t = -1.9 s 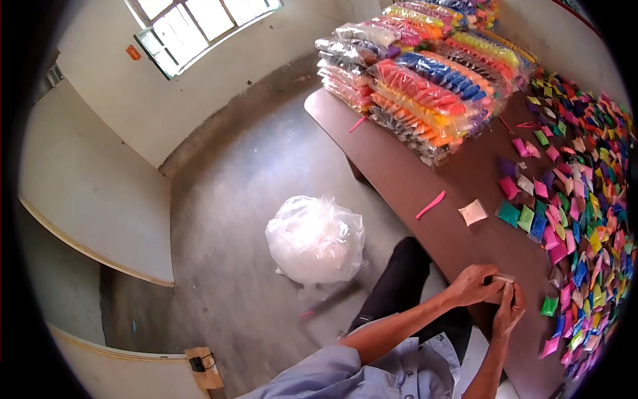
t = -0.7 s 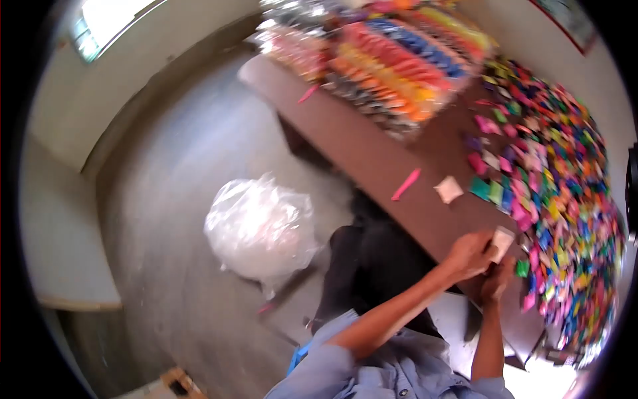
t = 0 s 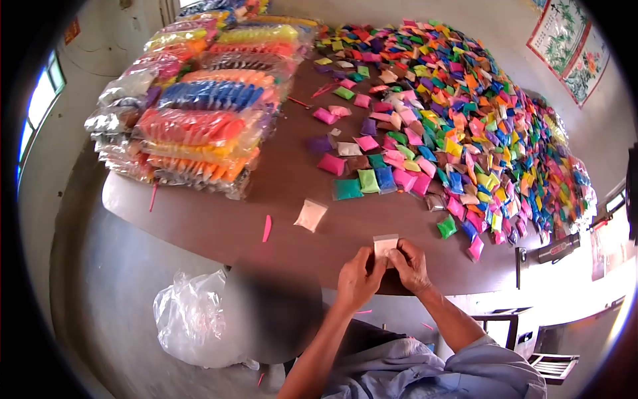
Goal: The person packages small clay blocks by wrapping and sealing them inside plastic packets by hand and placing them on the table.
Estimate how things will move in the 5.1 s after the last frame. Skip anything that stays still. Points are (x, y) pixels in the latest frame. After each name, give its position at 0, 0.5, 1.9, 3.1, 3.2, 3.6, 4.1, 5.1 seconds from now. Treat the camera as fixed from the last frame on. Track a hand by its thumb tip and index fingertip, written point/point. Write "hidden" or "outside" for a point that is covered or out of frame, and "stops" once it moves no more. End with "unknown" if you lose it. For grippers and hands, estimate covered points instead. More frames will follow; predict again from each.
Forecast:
peach clay packet: (386, 248) (386, 252) (385, 252) (385, 262) (385, 262) (379, 254) (378, 247) (381, 246)

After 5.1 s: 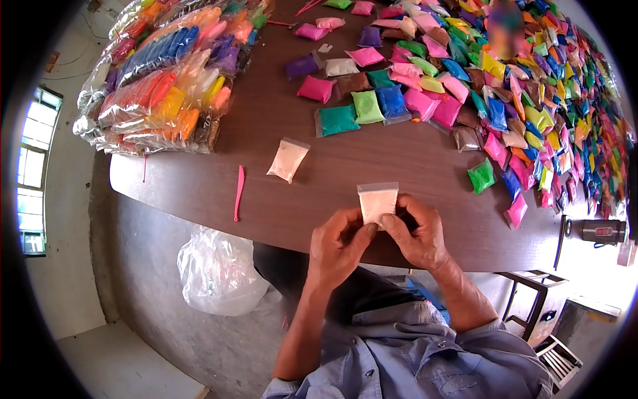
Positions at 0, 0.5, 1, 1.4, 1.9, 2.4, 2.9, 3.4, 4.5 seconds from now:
peach clay packet: (378, 204) (378, 212) (377, 218) (376, 223) (377, 229) (377, 232) (376, 223) (377, 219) (381, 217)
pink plastic sculpting knife: (239, 193) (239, 193) (239, 193) (239, 193) (239, 193) (239, 193) (241, 193) (263, 211) (370, 203)
left hand: (371, 226)/(367, 215) (375, 227)/(370, 216) (372, 223)/(369, 217) (370, 223)/(369, 220) (370, 223)/(369, 220) (352, 223)/(350, 219) (237, 199)/(233, 199) (256, 224)/(254, 226) (364, 205)/(363, 206)
right hand: (384, 217)/(384, 210) (386, 220)/(386, 212) (385, 222)/(386, 216) (384, 221)/(385, 214) (388, 219)/(387, 216) (385, 219)/(384, 214) (384, 210)/(388, 195) (391, 220)/(392, 211) (387, 248)/(387, 229)

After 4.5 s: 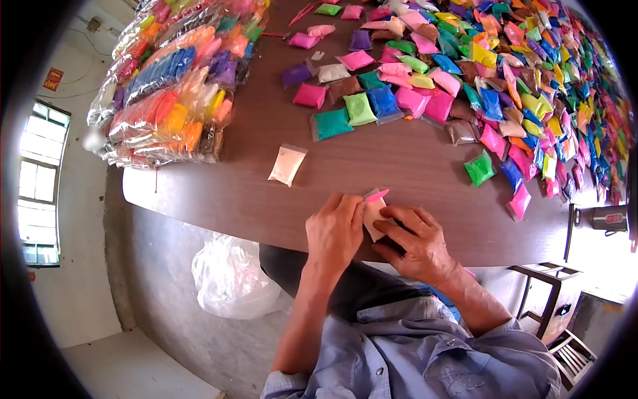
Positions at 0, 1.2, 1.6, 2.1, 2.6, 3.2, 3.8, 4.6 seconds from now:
peach clay packet: (376, 214) (372, 216) (372, 216) (374, 216) (370, 216) (370, 217) (392, 218) (389, 217)
pink plastic sculpting knife: (365, 201) (344, 216) (351, 206) (363, 204) (363, 221) (332, 219) (368, 230) (376, 210)
left hand: (360, 204)/(358, 204) (337, 219)/(335, 219) (348, 209)/(346, 209) (360, 208)/(358, 209) (355, 225)/(354, 225) (329, 223)/(326, 223) (361, 235)/(360, 234) (370, 214)/(368, 213)
right hand: (384, 245)/(381, 226) (385, 244)/(380, 226) (383, 243)/(380, 226) (384, 243)/(380, 226) (383, 242)/(379, 226) (382, 241)/(380, 226) (410, 231)/(411, 220) (404, 233)/(401, 222)

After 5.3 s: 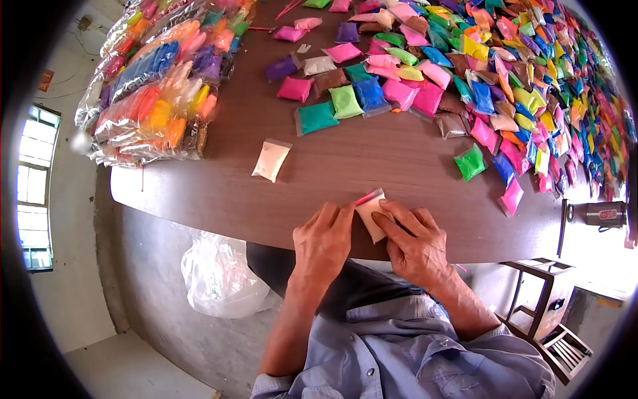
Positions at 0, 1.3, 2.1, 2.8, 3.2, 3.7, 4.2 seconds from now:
peach clay packet: (373, 215) (377, 218) (373, 217) (350, 199) (301, 165) (292, 160) (296, 159)
pink plastic sculpting knife: (355, 204) (371, 203) (357, 229) (214, 191) stops
left hand: (347, 213)/(351, 206) (361, 215)/(364, 214) (350, 234)/(351, 234) (212, 194)/(212, 197) stops
right hand: (394, 238)/(379, 217) (397, 239)/(382, 223) (395, 232)/(384, 224) (357, 216)/(352, 206) (305, 181)/(298, 168) (297, 174)/(292, 163) (347, 178)/(346, 160)

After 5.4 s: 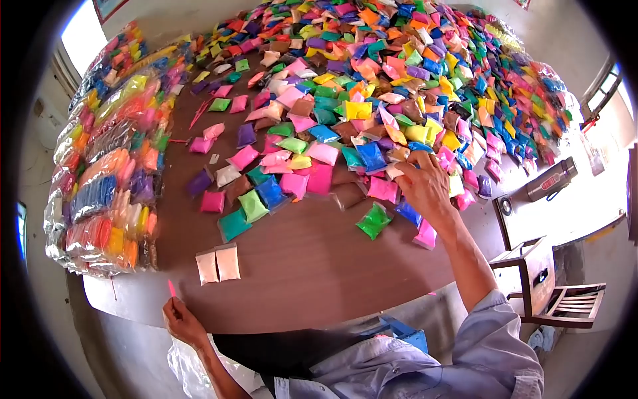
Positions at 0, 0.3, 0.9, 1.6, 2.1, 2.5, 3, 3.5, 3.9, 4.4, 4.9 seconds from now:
pink plastic sculpting knife: (174, 296) (176, 296) (187, 301) stops
peach clay packet: (397, 171) (395, 191) (318, 267) (299, 285) (301, 288) (302, 294) (304, 298) (302, 294) (305, 286) (306, 285) (303, 294)
left hand: (173, 300)/(172, 299) (175, 300)/(174, 298) (188, 305)/(181, 301) (301, 296)/(295, 300) (297, 296)/(295, 301) (291, 295)/(293, 299) (291, 295)/(288, 309) (296, 295)/(294, 304) (301, 297)/(297, 307) (303, 297)/(298, 305) (297, 297)/(293, 307)
right hand: (403, 179)/(400, 169) (403, 189)/(405, 180) (327, 263)/(318, 265) (300, 283)/(294, 283) (300, 286)/(301, 285) (297, 288)/(298, 288) (303, 283)/(305, 286) (301, 281)/(299, 285) (306, 274)/(305, 276) (303, 277)/(300, 275) (303, 282)/(302, 281)

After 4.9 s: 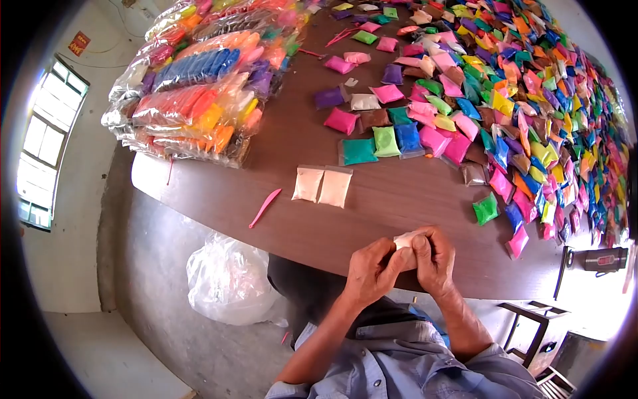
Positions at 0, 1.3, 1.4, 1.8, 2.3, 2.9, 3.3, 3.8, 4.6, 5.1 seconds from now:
peach clay packet: (407, 249) (398, 250) (401, 250) (403, 244) (409, 241) (403, 245) (399, 250) (402, 246) (401, 239) (405, 234)
left hand: (406, 249)/(392, 259) (399, 247)/(394, 253) (401, 249)/(393, 253) (407, 249)/(402, 246) (409, 252)/(398, 257) (399, 248)/(390, 253) (393, 243)/(387, 250) (405, 248)/(393, 258) (401, 250)/(395, 243) (405, 251)/(392, 256)

